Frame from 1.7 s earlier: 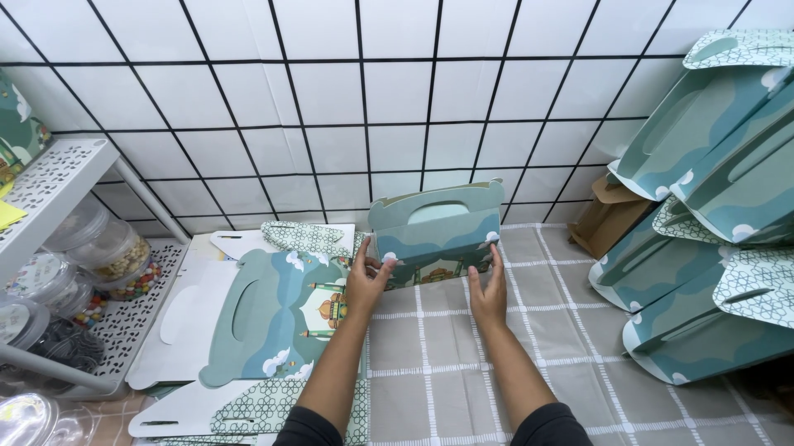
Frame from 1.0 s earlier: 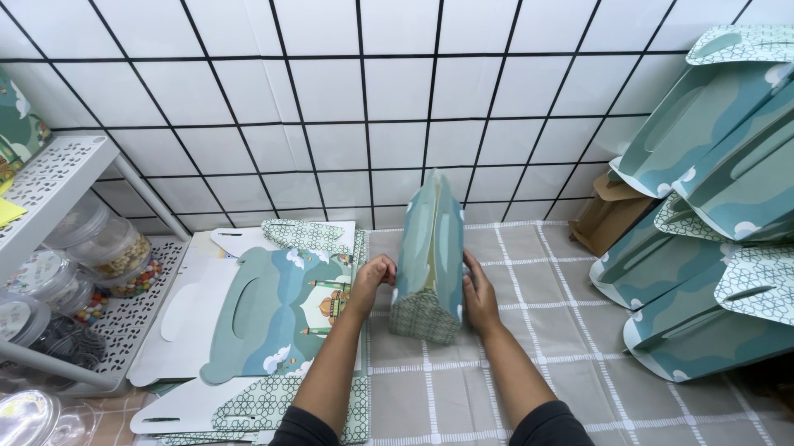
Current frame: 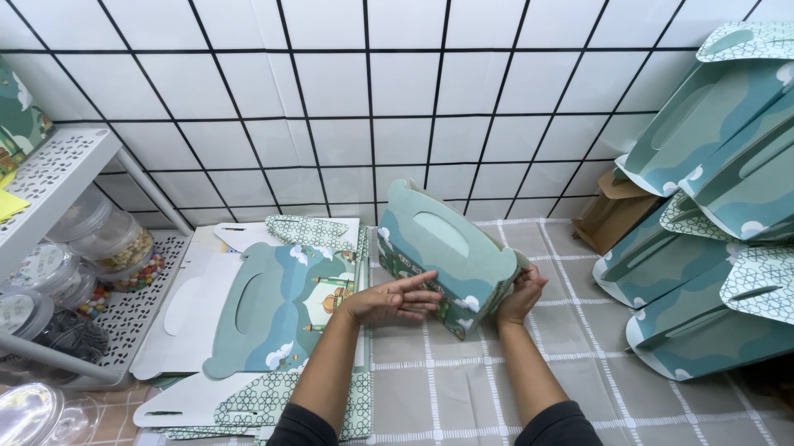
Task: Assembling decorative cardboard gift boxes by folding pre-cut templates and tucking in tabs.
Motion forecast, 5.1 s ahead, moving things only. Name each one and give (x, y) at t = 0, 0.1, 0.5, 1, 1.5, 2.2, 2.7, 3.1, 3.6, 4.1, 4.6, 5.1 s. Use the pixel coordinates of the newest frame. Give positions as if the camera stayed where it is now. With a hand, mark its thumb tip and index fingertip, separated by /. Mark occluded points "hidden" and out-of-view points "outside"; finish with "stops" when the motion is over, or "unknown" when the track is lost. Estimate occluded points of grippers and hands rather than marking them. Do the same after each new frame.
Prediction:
teal cardboard gift box with handle: (444, 260) (448, 255) (446, 246) (439, 251) (441, 264) (443, 278) (444, 280) (441, 282) (441, 279) (438, 282) (438, 288) (438, 289)
left hand: (402, 297)/(434, 274) (408, 296)/(434, 266) (391, 253)/(399, 250) (384, 250)/(367, 227) (389, 256)/(368, 223) (386, 261)/(369, 256) (385, 261)/(364, 266) (381, 258)/(358, 238) (384, 263)/(374, 254) (402, 289)/(404, 283) (429, 305)/(431, 287) (442, 309)/(444, 296)
right hand: (554, 277)/(514, 261) (528, 286)/(516, 256) (465, 288)/(518, 243) (494, 279)/(511, 245) (507, 275)/(517, 232) (502, 259)/(514, 264) (501, 262)/(520, 266) (505, 256)/(518, 257) (502, 253)/(516, 238) (475, 261)/(484, 236) (445, 271)/(479, 232) (446, 273)/(476, 236)

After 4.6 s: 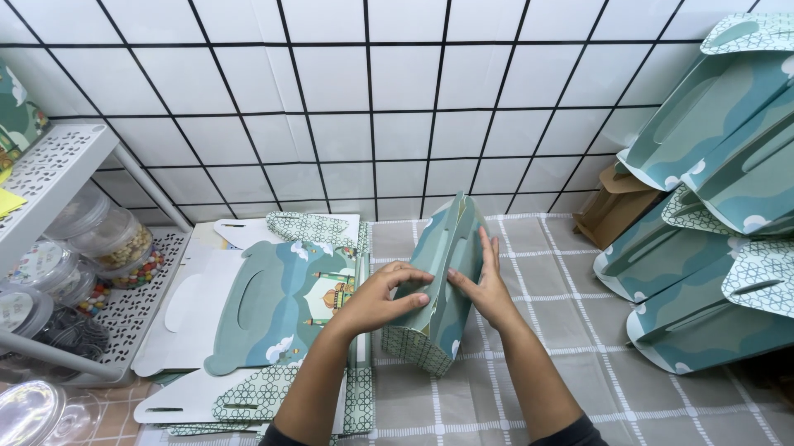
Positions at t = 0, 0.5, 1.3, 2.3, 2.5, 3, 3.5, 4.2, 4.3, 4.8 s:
left hand: (429, 299)/(431, 281) (442, 303)/(444, 290) (444, 320)/(436, 262) (400, 274)/(397, 247) (391, 262)/(387, 253) (380, 257)/(373, 251) stops
right hand: (445, 265)/(479, 226) (446, 267)/(476, 229) (445, 267)/(469, 230) (457, 264)/(460, 259) (455, 266)/(460, 247) (489, 253)/(505, 225) (504, 250)/(505, 234) (509, 256)/(504, 256) (512, 258)/(506, 256) (513, 258)/(505, 248)

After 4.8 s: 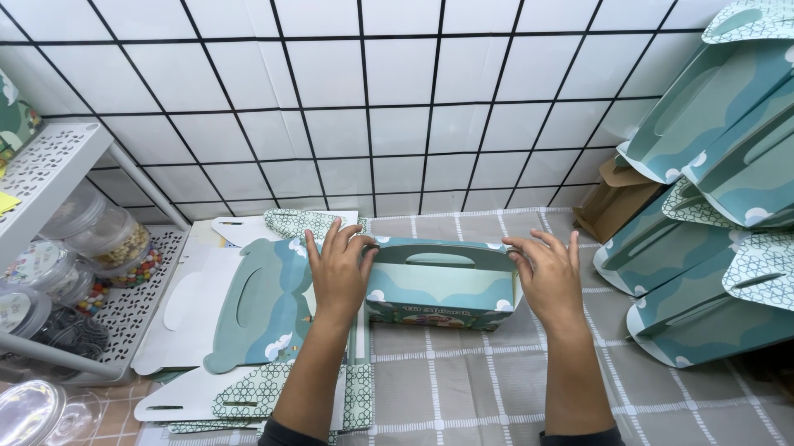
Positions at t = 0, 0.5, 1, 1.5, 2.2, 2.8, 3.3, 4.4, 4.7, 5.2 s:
teal cardboard gift box with handle: (442, 281) (442, 280) (442, 280) (442, 283) (442, 284) (442, 284) (443, 285) (464, 291) (468, 292) (472, 294)
left hand: (374, 252)/(372, 244) (373, 253)/(372, 248) (377, 254)/(373, 250) (384, 252)/(382, 252) (380, 259)/(382, 255) (379, 257)/(381, 254) (379, 256)/(380, 253) (401, 259)/(403, 255) (399, 261)/(405, 257) (399, 287)/(401, 275)
right hand: (513, 253)/(504, 243) (513, 254)/(503, 250) (513, 255)/(503, 249) (513, 256)/(503, 253) (513, 258)/(503, 254) (514, 257)/(503, 254) (513, 257)/(502, 253) (472, 267)/(471, 256) (460, 273)/(460, 267) (467, 274)/(464, 269)

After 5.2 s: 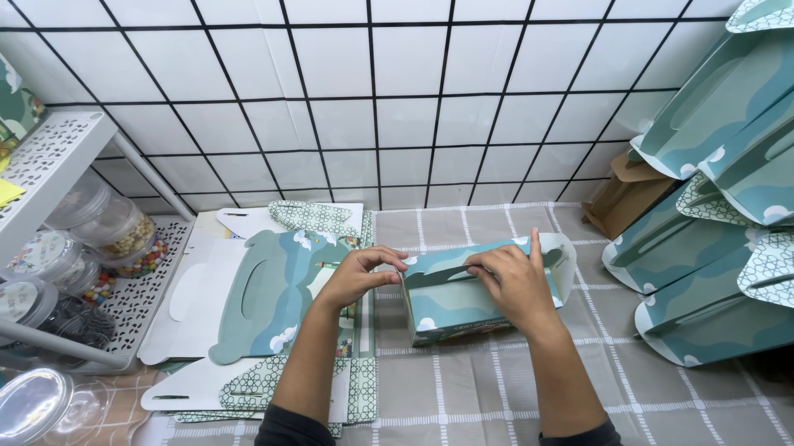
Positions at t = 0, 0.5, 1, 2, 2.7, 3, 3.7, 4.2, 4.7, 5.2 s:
teal cardboard gift box with handle: (478, 289) (477, 288) (477, 288) (498, 284) (498, 285) (494, 283) (485, 283) (425, 238) (444, 240) (451, 260)
left hand: (404, 281)/(406, 269) (405, 280)/(408, 272) (406, 278)/(411, 268) (430, 280)/(425, 272) (429, 287)/(434, 271) (425, 283)/(427, 270) (418, 264)/(421, 255) (395, 249)/(397, 235) (410, 248)/(396, 216) (388, 242)/(359, 206)
right hand: (473, 269)/(469, 264) (471, 270)/(469, 267) (469, 270)/(468, 266) (439, 286)/(434, 265) (442, 289)/(440, 263) (438, 287)/(435, 265) (438, 284)/(435, 262) (446, 277)/(448, 249) (445, 275)/(453, 263) (517, 252)/(504, 238)

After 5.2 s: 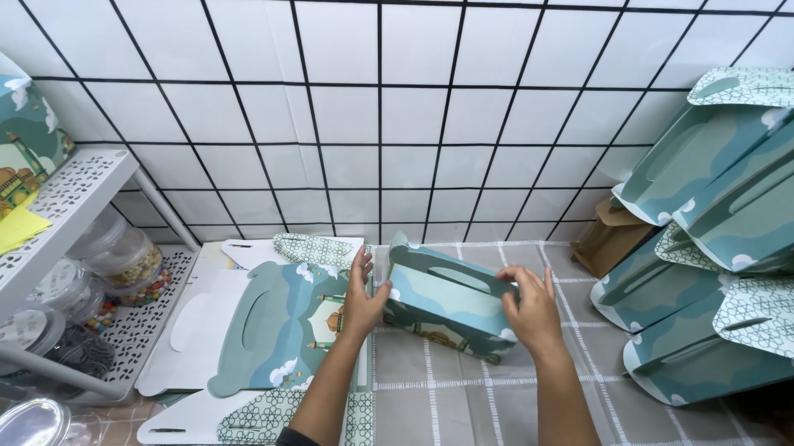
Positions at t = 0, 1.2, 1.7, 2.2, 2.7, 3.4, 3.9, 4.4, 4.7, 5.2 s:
teal cardboard gift box with handle: (449, 301) (450, 279) (448, 275) (448, 271) (456, 265) (439, 283) (441, 285) (444, 283) (472, 299) (471, 314)
left hand: (389, 282)/(363, 247) (418, 301)/(388, 260) (433, 331)/(371, 283) (433, 331)/(382, 284) (430, 305)/(417, 285) (437, 304)/(431, 290) (437, 302)/(433, 287) (429, 298)/(409, 274) (423, 292)/(407, 268) (399, 297)/(407, 274)
right hand: (512, 296)/(499, 282) (465, 301)/(476, 277) (421, 334)/(431, 306) (424, 332)/(439, 301) (435, 320)/(442, 295) (452, 290)/(452, 291) (451, 289)/(449, 296) (442, 295)/(445, 303) (430, 301)/(417, 293) (447, 289)/(446, 275)

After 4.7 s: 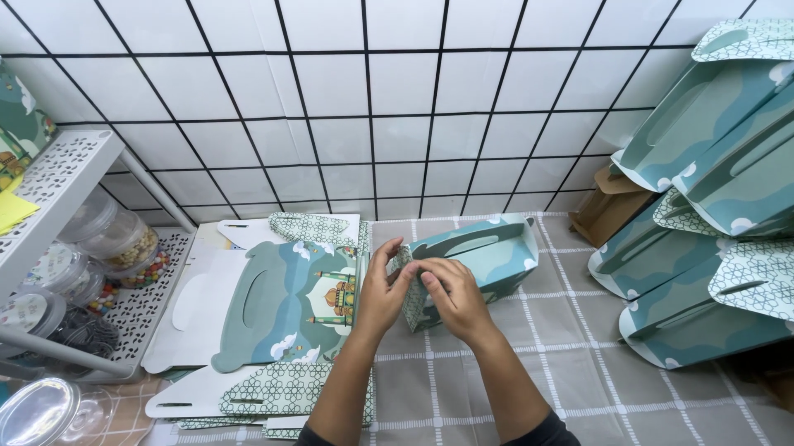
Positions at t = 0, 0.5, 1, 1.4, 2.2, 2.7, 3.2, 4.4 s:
teal cardboard gift box with handle: (466, 268) (466, 283) (467, 288) (469, 289) (467, 288) (443, 285) stops
left hand: (418, 262)/(402, 239) (395, 268)/(402, 245) (411, 282)/(407, 247) (398, 272)/(399, 255) (402, 267)/(405, 264) (378, 257)/(384, 255) (382, 262)/(392, 255) (395, 264)/(388, 248)
right hand: (424, 270)/(412, 264) (442, 258)/(441, 244) (435, 267)/(433, 264) (436, 269)/(435, 267) (435, 269)/(432, 261) (527, 244)/(513, 235) (507, 268)/(499, 260) (504, 250)/(503, 241)

